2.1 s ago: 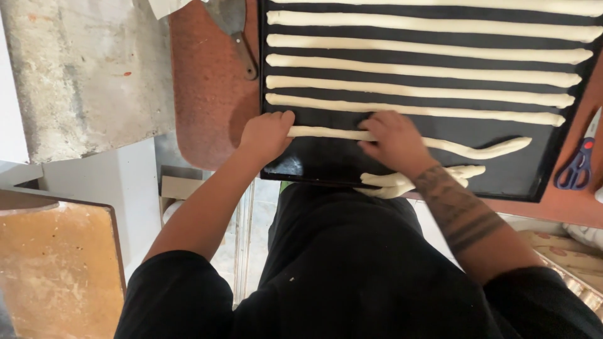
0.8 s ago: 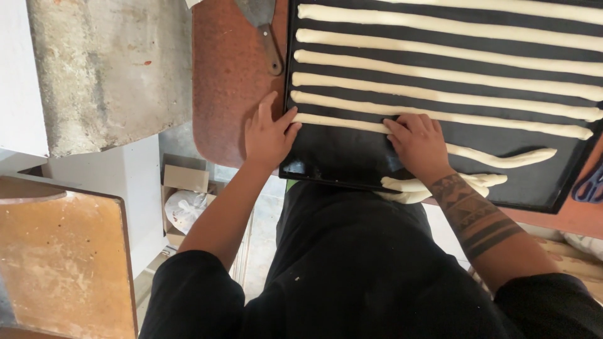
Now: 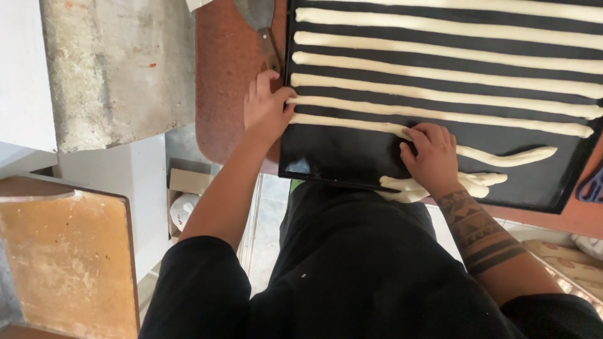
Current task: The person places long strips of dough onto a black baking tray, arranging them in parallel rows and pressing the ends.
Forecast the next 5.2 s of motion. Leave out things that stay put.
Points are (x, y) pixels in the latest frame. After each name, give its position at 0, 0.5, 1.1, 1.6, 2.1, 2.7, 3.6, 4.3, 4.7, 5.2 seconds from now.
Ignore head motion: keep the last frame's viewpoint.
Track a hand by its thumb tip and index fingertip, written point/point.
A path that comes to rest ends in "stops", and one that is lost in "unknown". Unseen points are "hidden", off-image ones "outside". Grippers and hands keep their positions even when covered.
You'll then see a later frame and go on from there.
long dough strip: (421, 138) (419, 139) (402, 135) (409, 131) (413, 133) (421, 134) (430, 135) (428, 132) (439, 133) (425, 134)
left hand: (290, 101)/(290, 98) (295, 109)/(294, 95) (427, 153)/(438, 138) (457, 147)/(469, 134) (513, 150)/(532, 140) (507, 141)/(509, 140) (493, 177)/(509, 146) (418, 160)/(421, 127) (375, 158)/(377, 124) (340, 143)/(328, 113)
right hand: (403, 145)/(408, 131) (440, 148)/(447, 134) (522, 166)/(525, 147) (536, 162)/(546, 141) (547, 160)/(562, 142) (578, 155)/(586, 151) (510, 176)/(537, 138) (424, 170)/(436, 131) (395, 160)/(409, 126) (533, 154)/(569, 142)

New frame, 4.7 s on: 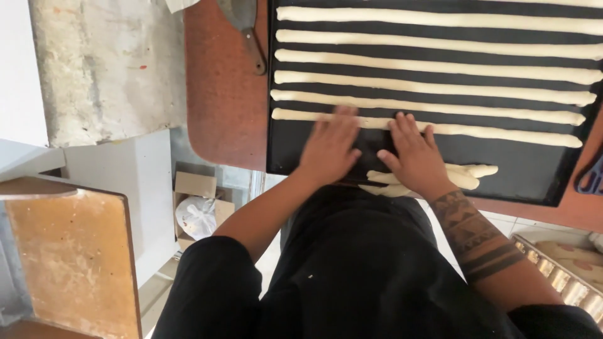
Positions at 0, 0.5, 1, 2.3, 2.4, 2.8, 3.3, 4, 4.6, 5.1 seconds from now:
long dough strip: (424, 127) (411, 128) (415, 126) stops
long dough strip: (438, 176) (438, 176) (426, 169) (439, 171) (429, 172) (437, 174) (474, 183) (509, 187) (425, 169) (401, 157)
bunch of short dough strips: (424, 179) (424, 179) (426, 177) outside outside outside stops
left hand: (359, 152)/(359, 119) (322, 137)/(310, 109) (388, 194)/(389, 172) (414, 196)/(408, 173) (397, 199)/(390, 181) (405, 183)/(404, 180) (437, 198)/(429, 177) (473, 194)/(473, 170) (324, 158)/(332, 155) (316, 162)/(319, 151)
right hand: (378, 154)/(391, 120) (518, 144)/(557, 132) (456, 195)/(469, 166) outside outside (482, 178)/(482, 154) (520, 201)/(518, 186) (544, 212)/(567, 198) (504, 194)/(510, 177) (416, 179)/(422, 149)

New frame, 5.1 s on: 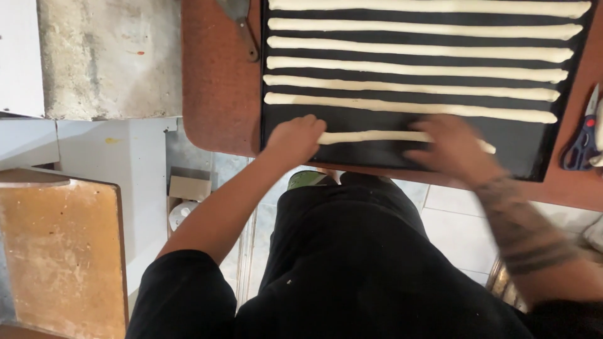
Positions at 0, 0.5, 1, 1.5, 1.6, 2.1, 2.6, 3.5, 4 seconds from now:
long dough strip: (396, 136) (388, 135) (373, 129) (377, 128) (377, 126) (375, 123) (368, 123) (376, 129) (399, 131)
left hand: (313, 145)/(315, 133) (303, 140)/(300, 135) (273, 129)/(268, 122) (276, 125)/(276, 118) (277, 124)/(273, 114) (275, 120)/(273, 109) (297, 139)/(297, 119) (398, 136)/(406, 124) (435, 138)/(441, 128)
right hand: (411, 155)/(415, 126) (313, 146)/(322, 137) (364, 138)/(370, 125) (352, 135)/(346, 119) (348, 129)/(343, 116) (356, 126)/(353, 115) (300, 153)/(312, 117) (468, 154)/(470, 137) (512, 149)/(516, 139)

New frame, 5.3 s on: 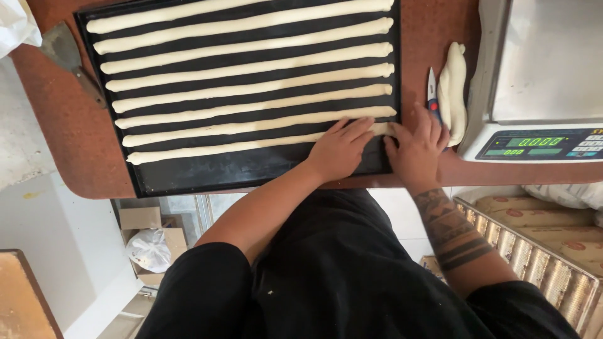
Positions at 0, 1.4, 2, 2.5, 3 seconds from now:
left hand: (364, 149)/(375, 131) (372, 158)/(385, 122) (357, 144)/(356, 111) (272, 162)/(255, 136) (185, 157)/(160, 135)
right hand: (388, 139)/(391, 126) (386, 102)/(394, 87) (360, 100)/(392, 62) (335, 80)/(365, 42) (317, 143)/(337, 114)

